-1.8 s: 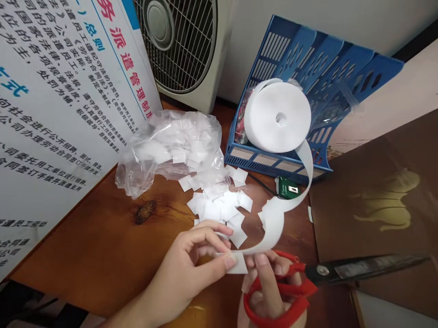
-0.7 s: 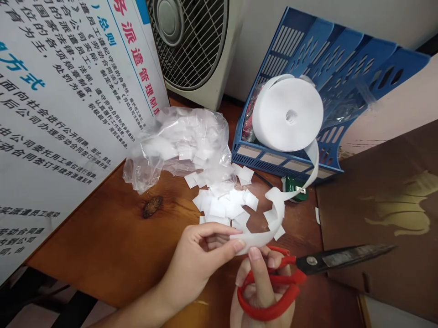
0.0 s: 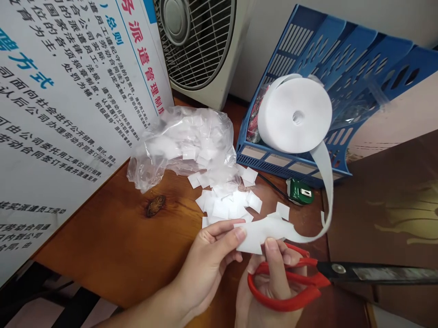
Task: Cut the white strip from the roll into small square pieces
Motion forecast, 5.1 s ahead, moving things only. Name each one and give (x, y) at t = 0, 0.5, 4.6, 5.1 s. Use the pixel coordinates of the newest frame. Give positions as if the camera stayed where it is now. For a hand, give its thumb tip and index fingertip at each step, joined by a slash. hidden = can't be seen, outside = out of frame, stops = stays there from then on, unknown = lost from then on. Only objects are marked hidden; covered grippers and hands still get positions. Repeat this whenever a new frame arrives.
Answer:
small white square tape pieces: (249, 240) (249, 241) (217, 210) (217, 210)
left hand: (246, 228)/(246, 223) (249, 232)/(243, 228) (213, 206)/(216, 203) (213, 206)/(216, 204)
right hand: (266, 238)/(283, 261) (269, 248)/(280, 268) unknown

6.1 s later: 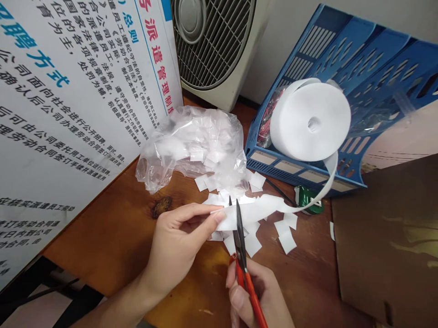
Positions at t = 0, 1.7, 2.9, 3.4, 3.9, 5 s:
red-handled scissors: (242, 260) (222, 273) hidden hidden hidden hidden
roll of white tape: (313, 123) (313, 123) (316, 114) hidden hidden (257, 173)
small white square tape pieces: (227, 219) (196, 207) (207, 218) (204, 218) (205, 245) (233, 192)
left hand: (221, 214)/(227, 212) (195, 203)/(193, 199) (207, 221)/(205, 215) (204, 220)/(204, 215) (204, 235)/(201, 234) (223, 189)/(235, 188)
right hand: (228, 288)/(228, 290) (244, 300)/(228, 275) (283, 136)/(321, 103) unknown

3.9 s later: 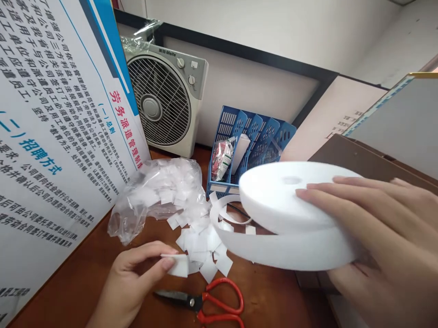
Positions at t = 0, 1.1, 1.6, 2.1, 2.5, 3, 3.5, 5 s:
roll of white tape: hidden (197, 203) (213, 220) (220, 230) (235, 276) (237, 275) (237, 278) (260, 173)
small white square tape pieces: (177, 265) (186, 217) (195, 237) (204, 255) (225, 284) (191, 300) (174, 289) (201, 259)
left hand: (175, 256)/(173, 258) (182, 218)/(185, 215) (203, 238)/(212, 240) (197, 255)/(206, 258) (219, 286)/(227, 281) (190, 288)/(188, 294) (177, 272)/(177, 279) (204, 249)/(200, 264)

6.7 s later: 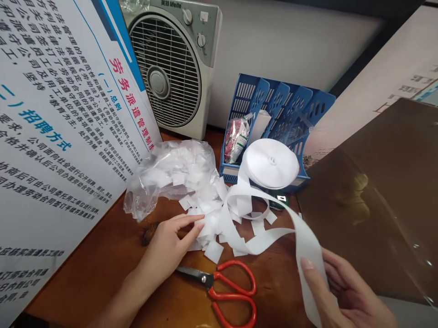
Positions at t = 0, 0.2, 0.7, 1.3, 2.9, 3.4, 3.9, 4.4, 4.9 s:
small white square tape pieces: (204, 224) (203, 222) (203, 219) (198, 212) (246, 291) (246, 263) (245, 239) (219, 272) (221, 277)
left hand: (204, 223)/(208, 219) (201, 224)/(206, 219) (199, 225)/(205, 214) (196, 220)/(202, 210) (243, 285)/(249, 290) (267, 208)/(267, 212) (252, 235)/(248, 241) (223, 262)/(229, 271) (226, 273)/(231, 273)

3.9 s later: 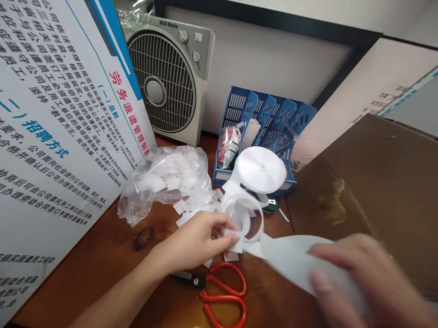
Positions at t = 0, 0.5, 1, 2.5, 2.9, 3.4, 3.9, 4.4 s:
small white square tape pieces: (234, 240) (210, 272) (212, 277) (228, 276) (234, 281) (213, 283) (205, 305) (199, 269)
left hand: (239, 236)/(237, 242) (214, 263)/(219, 271) (216, 273)/(221, 274) (223, 279)/(223, 284) (228, 273)/(224, 279) (213, 280)/(212, 283) (211, 296)/(216, 292) (208, 260)/(209, 263)
right hand: (294, 269)/(295, 270) (236, 275)/(236, 280) (233, 275)/(234, 276) (256, 279)/(260, 293) (258, 264)/(260, 274) unknown

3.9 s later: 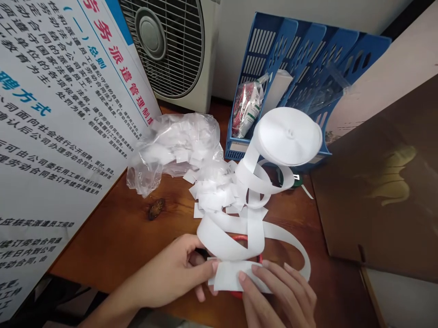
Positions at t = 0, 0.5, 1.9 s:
small white square tape pieces: (220, 276) (213, 243) (232, 258)
left hand: (227, 270)/(231, 264) (223, 235)/(224, 237) (239, 260)/(240, 245)
right hand: (254, 283)/(240, 281) (258, 257)/(256, 271) (305, 185)/(300, 181)

